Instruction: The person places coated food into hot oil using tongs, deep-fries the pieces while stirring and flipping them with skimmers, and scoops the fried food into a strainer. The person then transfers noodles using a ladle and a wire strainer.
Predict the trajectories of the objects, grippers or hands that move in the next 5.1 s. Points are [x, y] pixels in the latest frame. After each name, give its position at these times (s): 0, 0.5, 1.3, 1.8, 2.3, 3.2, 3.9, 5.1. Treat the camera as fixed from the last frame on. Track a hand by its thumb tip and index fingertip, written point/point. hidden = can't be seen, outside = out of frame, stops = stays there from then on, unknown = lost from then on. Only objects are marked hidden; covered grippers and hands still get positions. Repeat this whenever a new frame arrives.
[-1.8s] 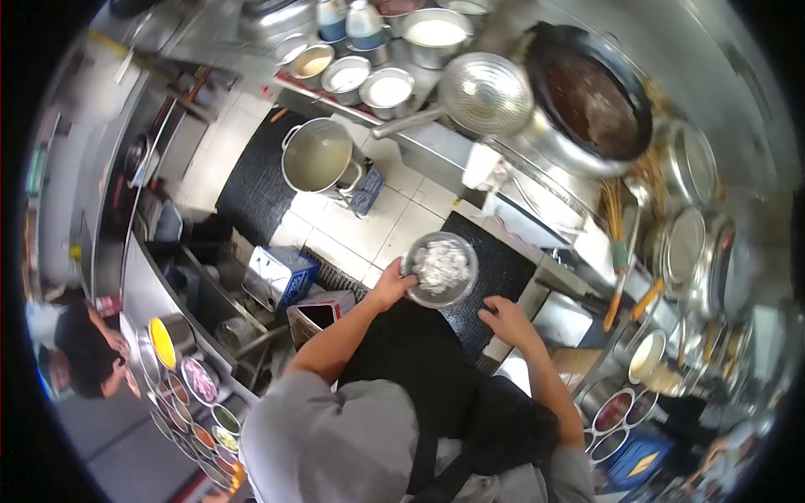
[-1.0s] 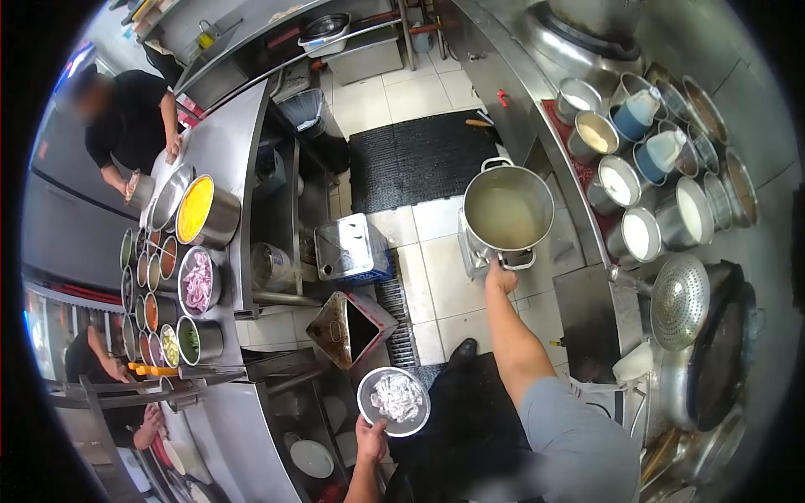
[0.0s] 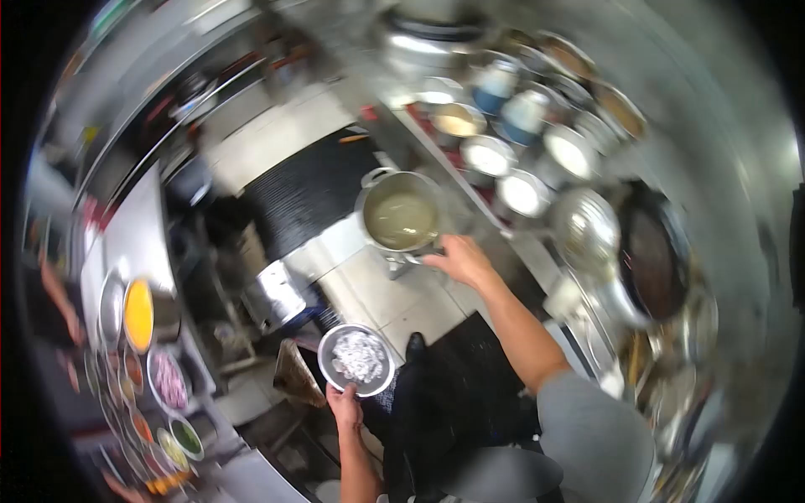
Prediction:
small steel bowl: [356, 360] [398, 386] [612, 347] [654, 324] [617, 350] [624, 339] [658, 322] [644, 334]
long metal tongs: hidden [643, 429] [656, 407] [737, 372] [732, 321] [705, 411] [737, 399] [772, 368]
flour-coated food strips: [358, 356] [405, 389] [610, 346] [653, 326] [617, 351] [623, 338] [658, 322] [643, 335]
left hand: [354, 385]/[343, 370] [384, 415]/[379, 391] [587, 363]/[587, 347] [639, 340]/[638, 320] [599, 374]/[597, 352] [601, 356]/[597, 344] [639, 342]/[636, 323] [626, 353]/[627, 333]
right hand: [432, 260]/[444, 251] [651, 490]/[663, 462] [659, 443]/[668, 425] [731, 409]/[738, 394] [724, 356]/[734, 340] [699, 457]/[711, 438] [724, 443]/[734, 426] [756, 412]/[765, 396]

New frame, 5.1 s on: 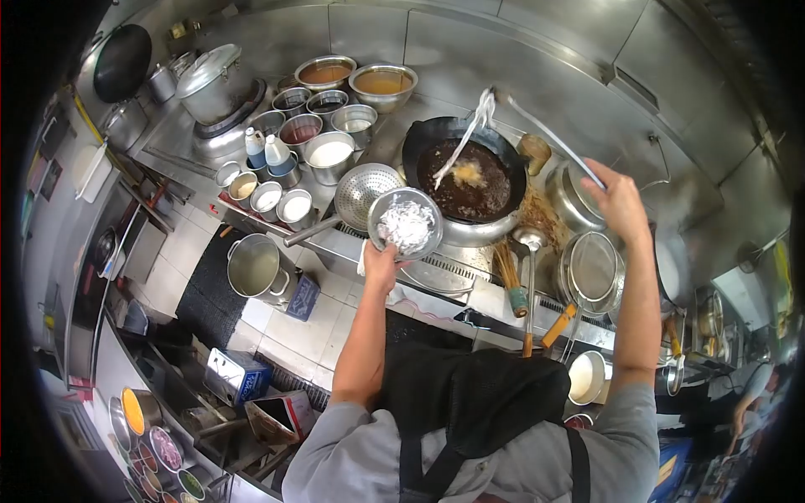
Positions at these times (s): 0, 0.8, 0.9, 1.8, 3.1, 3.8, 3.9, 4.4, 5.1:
small steel bowl: [405, 224] [382, 240] [382, 240] [398, 222] [382, 236] [387, 235] [389, 236] [411, 225] [399, 233]
long metal tongs: [553, 136] [464, 208] [449, 232] [478, 220] [486, 183] [427, 230] [418, 231] [527, 154] [525, 163]
flour-coated food strips: [405, 225] [379, 240] [379, 238] [397, 224] [383, 238] [386, 238] [388, 238] [412, 226] [402, 234]
left hand: [395, 245]/[390, 233] [374, 264]/[366, 256] [373, 262]/[365, 256] [387, 246]/[380, 235] [373, 257]/[365, 250] [370, 256]/[363, 257] [373, 257]/[366, 256] [400, 245]/[393, 236] [389, 253]/[381, 246]
right hand: [586, 182]/[590, 162] [499, 217]/[493, 187] [496, 239]/[486, 215] [528, 244]/[522, 217] [520, 200]/[521, 184] [472, 240]/[462, 213] [473, 241]/[462, 218] [578, 199]/[576, 173] [548, 189]/[552, 174]

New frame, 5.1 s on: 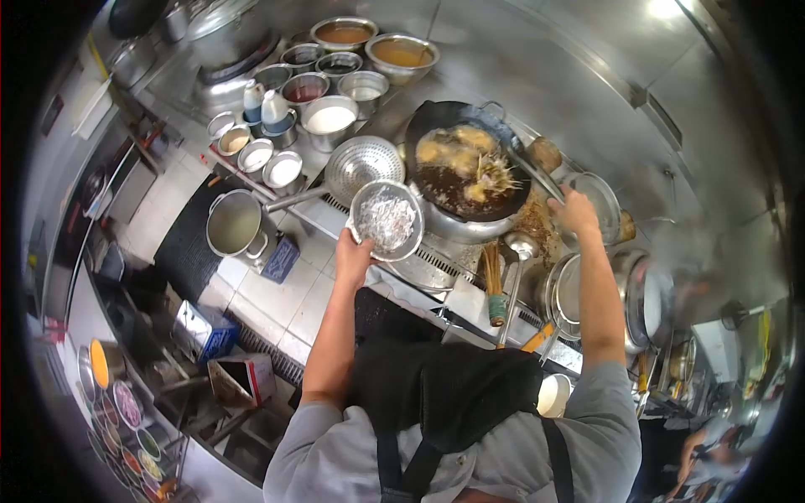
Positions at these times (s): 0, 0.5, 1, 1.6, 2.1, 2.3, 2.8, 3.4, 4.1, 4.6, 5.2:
small steel bowl: [386, 220] [366, 223] [365, 218] [362, 225] [379, 218] [380, 215] [354, 224] [344, 235] [338, 235] [349, 224] [376, 213]
long metal tongs: [536, 172] [432, 242] [435, 219] [414, 237] [539, 150] [569, 140] [520, 156] [475, 212] [489, 159] [417, 236] [532, 149]
flour-coated food strips: [389, 221] [363, 223] [356, 207] [358, 228] [379, 219] [380, 218] [356, 227] [344, 238] [339, 237] [347, 224] [378, 219]
left hand: [371, 240]/[365, 231] [353, 244]/[347, 239] [350, 239]/[344, 230] [348, 245]/[341, 240] [366, 235]/[360, 227] [368, 234]/[361, 226] [341, 247]/[335, 237] [333, 260]/[326, 247] [327, 261]/[320, 249] [336, 248]/[328, 244] [363, 234]/[356, 226]
right hand: [555, 205]/[562, 190] [479, 266]/[477, 238] [492, 266]/[491, 234] [473, 267]/[465, 238] [597, 214]/[599, 183] [617, 199]/[617, 172] [547, 189]/[556, 175] [525, 234]/[519, 206] [521, 184]/[524, 167] [475, 248]/[466, 215] [582, 200]/[580, 171]

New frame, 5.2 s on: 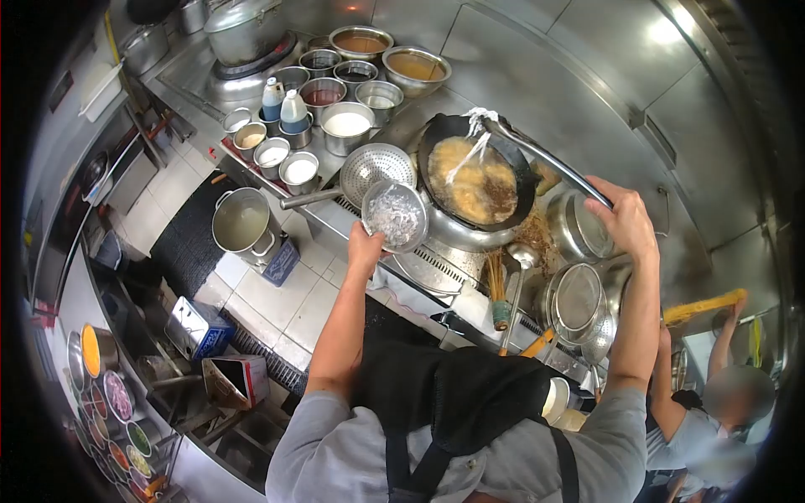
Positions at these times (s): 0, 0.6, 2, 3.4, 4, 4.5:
small steel bowl: [395, 215] [375, 226] [382, 223] [391, 214] [405, 210] [407, 207]
long metal tongs: [550, 160] [548, 171] [529, 160] [462, 219] [486, 208] [499, 200]
flour-coated food strips: [396, 220] [369, 234] [378, 231] [387, 219] [402, 217] [416, 189]
left hand: [381, 233]/[374, 226] [362, 246]/[355, 236] [370, 240]/[363, 235] [372, 231]/[365, 230] [389, 224]/[382, 220] [392, 224]/[385, 217]
right hand: [591, 205]/[590, 180] [570, 201]/[575, 183] [547, 191]/[558, 178] [503, 238]/[504, 211] [520, 240]/[521, 213] [541, 233]/[539, 214]

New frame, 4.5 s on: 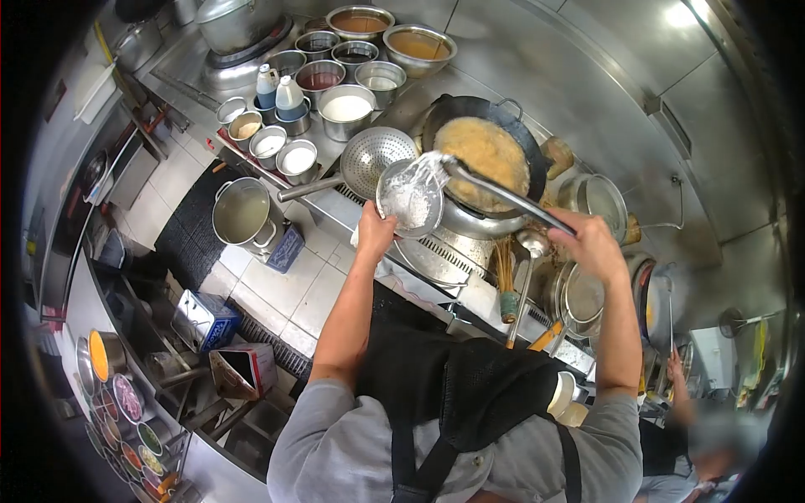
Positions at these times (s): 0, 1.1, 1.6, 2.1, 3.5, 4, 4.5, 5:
small steel bowl: [410, 197] [403, 202] [360, 223] [277, 302] hidden hidden hidden hidden
long metal tongs: [509, 195] [515, 192] [570, 187] [410, 251] hidden hidden hidden hidden
flour-coated food strips: [420, 176] [444, 164] [481, 165] stops
wire spider strainer with wooden handle: [571, 294] [571, 294] [571, 294] [571, 294] [571, 294] [571, 294] [589, 291] [455, 79]
fine mesh skimmer with metal handle: [584, 288] [584, 288] [584, 288] [584, 288] [584, 288] [584, 288] [609, 297] [518, 164]
left hand: [394, 216]/[387, 209] [385, 220]/[379, 212] [346, 247]/[341, 231] [273, 332]/[265, 322] [231, 291]/[231, 294] [519, 314]/[518, 305] [554, 326]/[553, 319] [441, 183]/[434, 170]
right hand: [554, 233]/[552, 211] [555, 229]/[553, 208] [572, 233]/[587, 218] [444, 296]/[447, 270] [356, 272]/[354, 257] [550, 354]/[562, 354] [579, 357]/[577, 357] [529, 260]/[527, 253]

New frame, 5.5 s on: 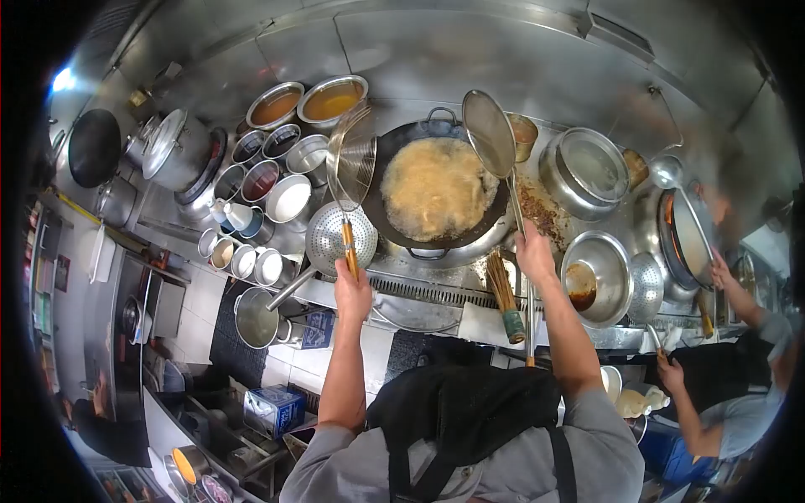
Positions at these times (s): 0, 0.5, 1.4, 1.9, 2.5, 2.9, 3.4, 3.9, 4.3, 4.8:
wire spider strainer with wooden handle: [351, 158] [345, 153] [344, 144] [351, 147] [349, 149] [341, 144] [332, 149] [349, 150] [342, 148] [348, 159]
fine mesh skimmer with metal handle: [489, 135] [454, 156] [432, 131] [437, 169] [502, 155] [465, 167] [476, 146] [502, 151] [510, 154] [496, 156]
left hand: [360, 271]/[349, 264] [356, 266]/[344, 261] [352, 259]/[340, 250] [352, 266]/[340, 257] [350, 269]/[339, 261] [346, 272]/[333, 262] [343, 275]/[330, 266] [352, 270]/[341, 264] [351, 272]/[339, 264] [342, 280]/[324, 265]
right hand: [517, 235]/[520, 226] [496, 250]/[497, 240] [474, 222]/[476, 215] [472, 261]/[475, 257] [513, 283]/[517, 276] [489, 293]/[491, 286] [506, 272]/[511, 260] [520, 276]/[525, 266] [526, 280]/[532, 270] [508, 288]/[511, 284]

